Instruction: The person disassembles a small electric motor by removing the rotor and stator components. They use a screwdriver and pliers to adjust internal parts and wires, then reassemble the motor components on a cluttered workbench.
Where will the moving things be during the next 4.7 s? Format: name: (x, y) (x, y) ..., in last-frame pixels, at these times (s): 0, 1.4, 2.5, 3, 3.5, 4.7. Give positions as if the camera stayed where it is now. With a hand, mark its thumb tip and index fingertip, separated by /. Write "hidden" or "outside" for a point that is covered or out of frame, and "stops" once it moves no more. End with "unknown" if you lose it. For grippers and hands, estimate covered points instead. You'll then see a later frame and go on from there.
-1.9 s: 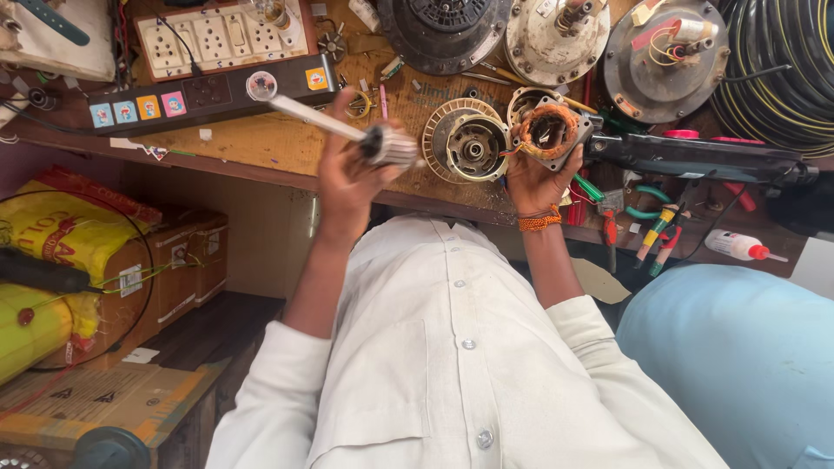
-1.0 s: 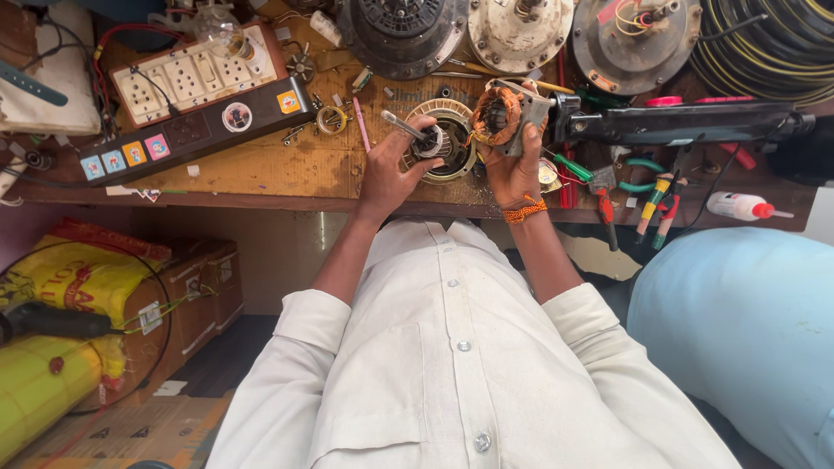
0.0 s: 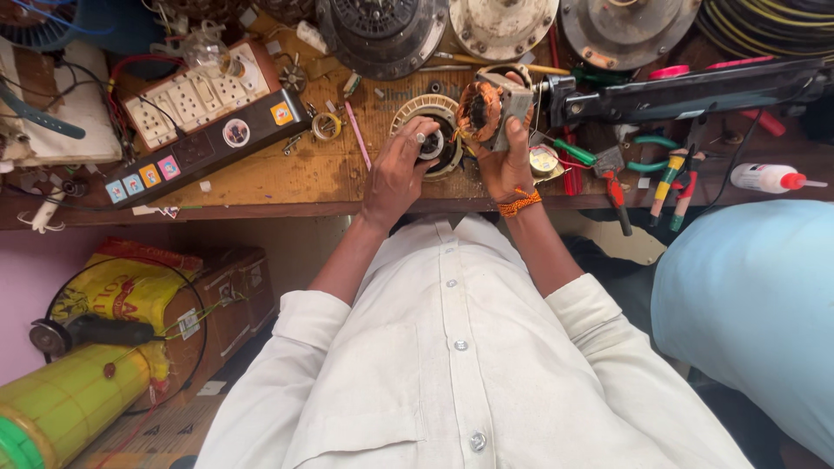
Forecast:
motor rotor with long steel shaft: (429, 142) (429, 139) (451, 130) (451, 130) (436, 146) (449, 144)
square stator with copper windings: (494, 112) (496, 112) (515, 103) (524, 98) (509, 100) (510, 113)
left hand: (430, 163)/(431, 124) (441, 168)/(430, 105) (398, 146)/(394, 108) (420, 177)/(439, 161) (442, 177)/(443, 118) (456, 165)/(438, 121)
right hand: (511, 121)/(512, 81) (521, 134)/(525, 80) (554, 112)/(505, 89) (565, 102)/(519, 79) (542, 103)/(526, 69) (548, 116)/(517, 87)

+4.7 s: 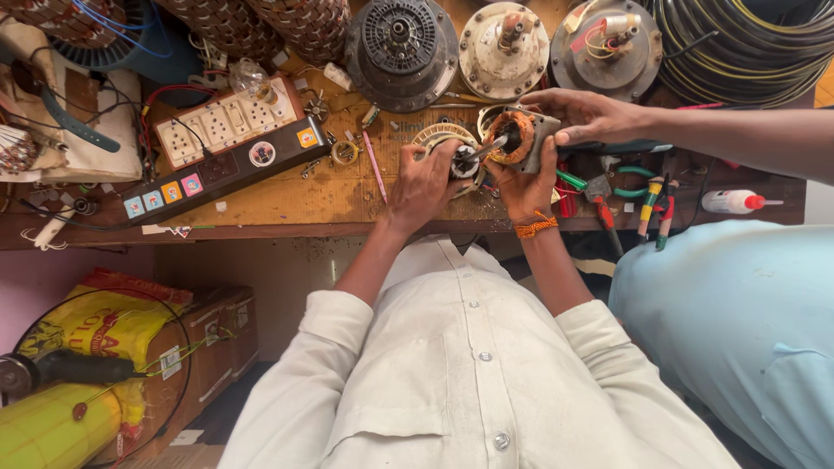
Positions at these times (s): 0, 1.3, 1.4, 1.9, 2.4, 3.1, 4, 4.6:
motor rotor with long steel shaft: (465, 162) (474, 164) (475, 164) (439, 127) (427, 186) (430, 180) (452, 168) (470, 162)
square stator with copper windings: (520, 138) (535, 142) (534, 143) (534, 144) (541, 144) (535, 148) (509, 150) (509, 151)
left hand: (471, 182)/(457, 140) (478, 185)/(471, 142) (482, 186)/(467, 143) (457, 138)/(434, 119) (421, 189)/(432, 168) (452, 202)/(443, 157) (478, 179)/(441, 152) (479, 183)/(459, 148)
right hand: (554, 140)/(525, 117) (574, 146)/(545, 119) (575, 145)/(542, 118) (578, 144)/(542, 120) (581, 145)/(542, 121) (575, 143)/(540, 111) (542, 154)/(527, 109) (546, 160)/(523, 128)

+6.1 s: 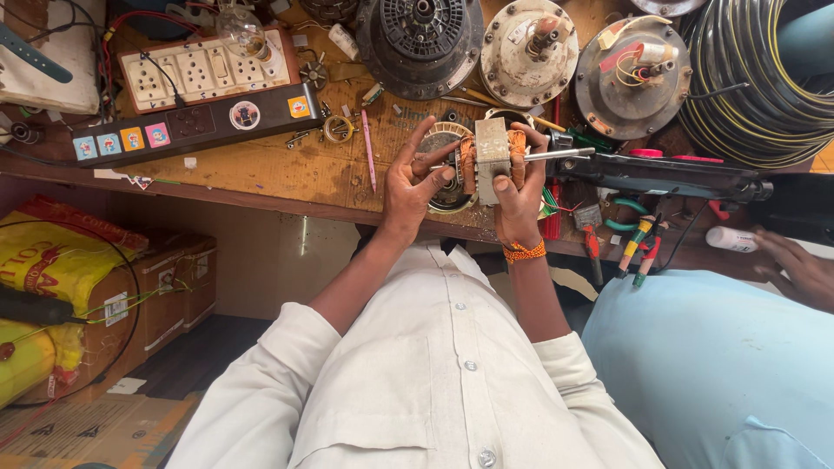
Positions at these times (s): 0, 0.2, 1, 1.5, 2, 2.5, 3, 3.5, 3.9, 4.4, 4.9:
motor rotor with long steel shaft: (493, 159) (489, 158) (509, 163) (517, 167) (507, 175) (503, 174) (507, 178) (510, 172) (511, 172) (514, 172) (507, 170)
square stator with copper windings: (493, 160) (489, 158) (527, 160) (528, 166) stops
left hand: (453, 172)/(431, 118) (449, 169)/(421, 116) (443, 170)/(423, 126) (460, 167)/(460, 152) (456, 209)/(455, 183) (447, 198)/(448, 182) (449, 205)/(455, 193) (448, 161)/(442, 166) (456, 160)/(448, 164) (476, 160)/(472, 153) (492, 173)/(489, 165)
right hand: (500, 181)/(518, 124) (495, 179)/(513, 124) (579, 159)/(541, 128) (584, 164)/(542, 130) (577, 172)/(544, 136) (574, 172)/(539, 137) (575, 177)/(538, 141) (580, 170)/(542, 136) (579, 171)/(543, 137) (584, 170)/(546, 136) (573, 169)/(534, 137)

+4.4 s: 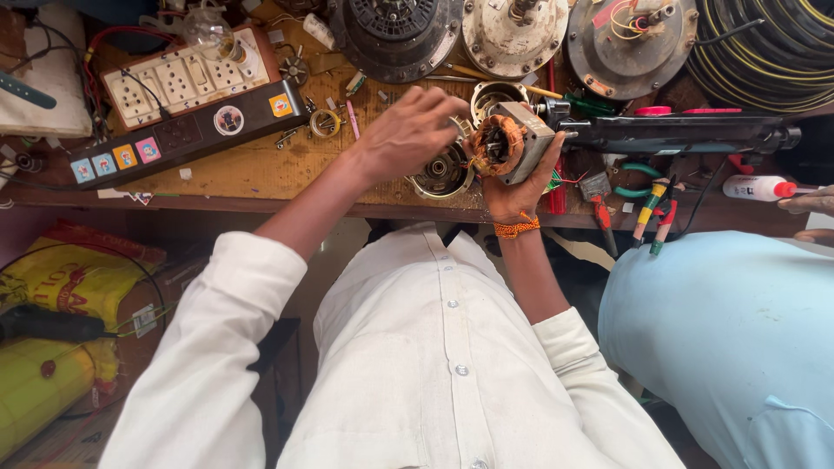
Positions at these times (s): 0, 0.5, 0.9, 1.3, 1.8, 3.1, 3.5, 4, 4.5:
motor rotor with long steel shaft: (495, 146) (488, 145) (491, 144) (487, 144) (488, 141) (467, 152) (473, 149) (478, 145) (478, 144)
square stator with copper windings: (512, 143) (505, 143) (507, 142) (504, 143) (505, 136) (485, 148) (492, 144) stops
left hand: (455, 138)/(450, 131) (467, 151)/(462, 143) (475, 157)/(472, 151) (480, 161)/(472, 134) (406, 155)/(392, 126) (447, 212)/(423, 110) (396, 161)/(392, 149) (414, 183)/(428, 174) (418, 180)/(428, 171)
right hand: (568, 136)/(527, 104) (557, 136)/(514, 106) (555, 138)/(512, 109) (553, 139)/(509, 109) (558, 134)/(520, 102) (532, 136)/(494, 105) (541, 134)/(502, 101) (550, 130)/(507, 97) (550, 129)/(505, 97)

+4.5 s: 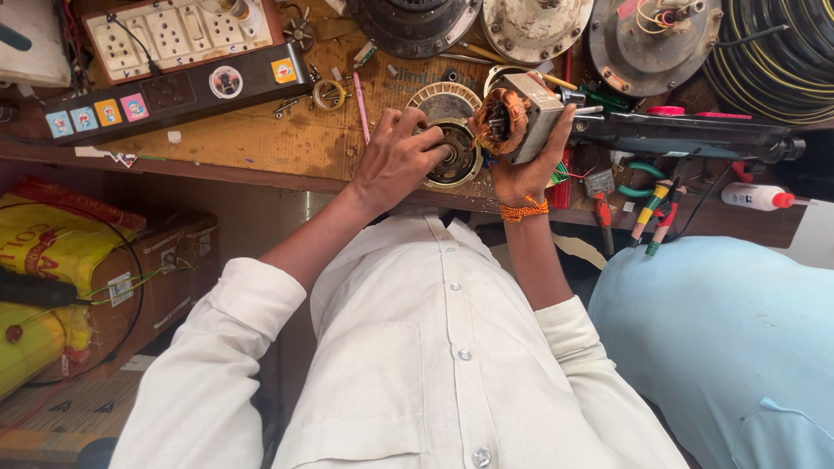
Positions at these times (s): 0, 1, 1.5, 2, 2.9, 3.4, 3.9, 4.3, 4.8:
motor rotor with long steel shaft: (500, 122) (508, 119) (521, 104) (520, 70) (521, 99) (521, 101) (515, 104) stops
square stator with copper windings: (519, 119) (523, 120) (531, 110) (532, 74) (528, 100) (529, 103) stops
round metal motor end cover: (451, 154) (451, 154) (456, 146) (451, 110) (447, 130) stops
left hand: (434, 156)/(445, 148) (426, 160)/(413, 111) (434, 137)/(421, 114) (426, 79)/(433, 106) (414, 140)/(402, 117) (435, 147)/(445, 131) (434, 146)/(446, 128) (435, 151)/(444, 131) (434, 149)/(452, 119)
right hand: (578, 111)/(532, 76) (578, 113)/(531, 82) (584, 105)/(535, 79) (582, 80)/(547, 51) (584, 93)/(531, 62) (587, 99)/(535, 70) (584, 103)/(532, 70) (585, 102)/(525, 73) (584, 101)/(522, 76)

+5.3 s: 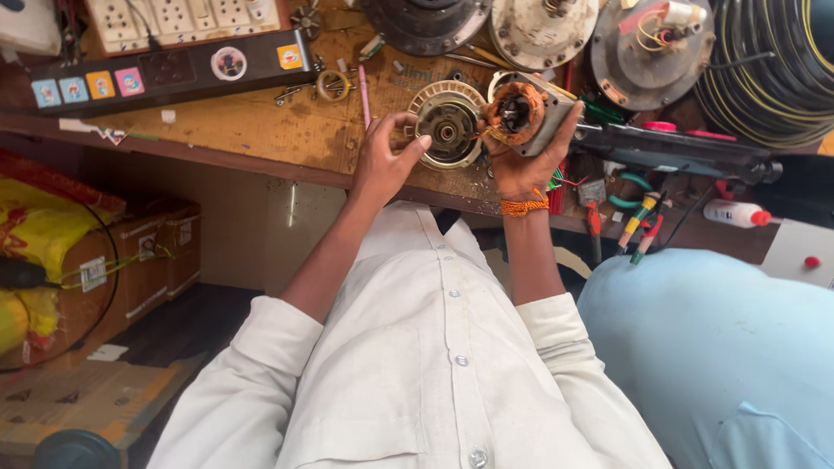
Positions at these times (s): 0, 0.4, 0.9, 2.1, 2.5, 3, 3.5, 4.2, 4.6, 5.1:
motor rotor with long steel shaft: (515, 112) (504, 120) (515, 117) (515, 129) (491, 127) (480, 133) (494, 126) (471, 134) (477, 130) (478, 130)
square stator with copper windings: (526, 115) (522, 116) (528, 119) (520, 128) (490, 125) (482, 130) (495, 124) (472, 133) (479, 130) (480, 126)
left hand: (426, 138)/(414, 118) (428, 139)/(406, 93) (425, 170)/(407, 85) (443, 172)/(441, 59) (436, 165)/(432, 58) (442, 168)/(437, 66) (446, 144)/(457, 76) (426, 144)/(452, 79) (434, 153)/(456, 82) (428, 146)/(452, 75)
right hand: (585, 107)/(531, 79) (579, 110)/(539, 76) (588, 115)/(544, 80) (559, 131)/(545, 84) (511, 134)/(520, 84) (485, 129)/(516, 84) (503, 106)/(520, 80) (459, 135)/(495, 89) (463, 125)/(506, 83) (461, 138)/(499, 81)

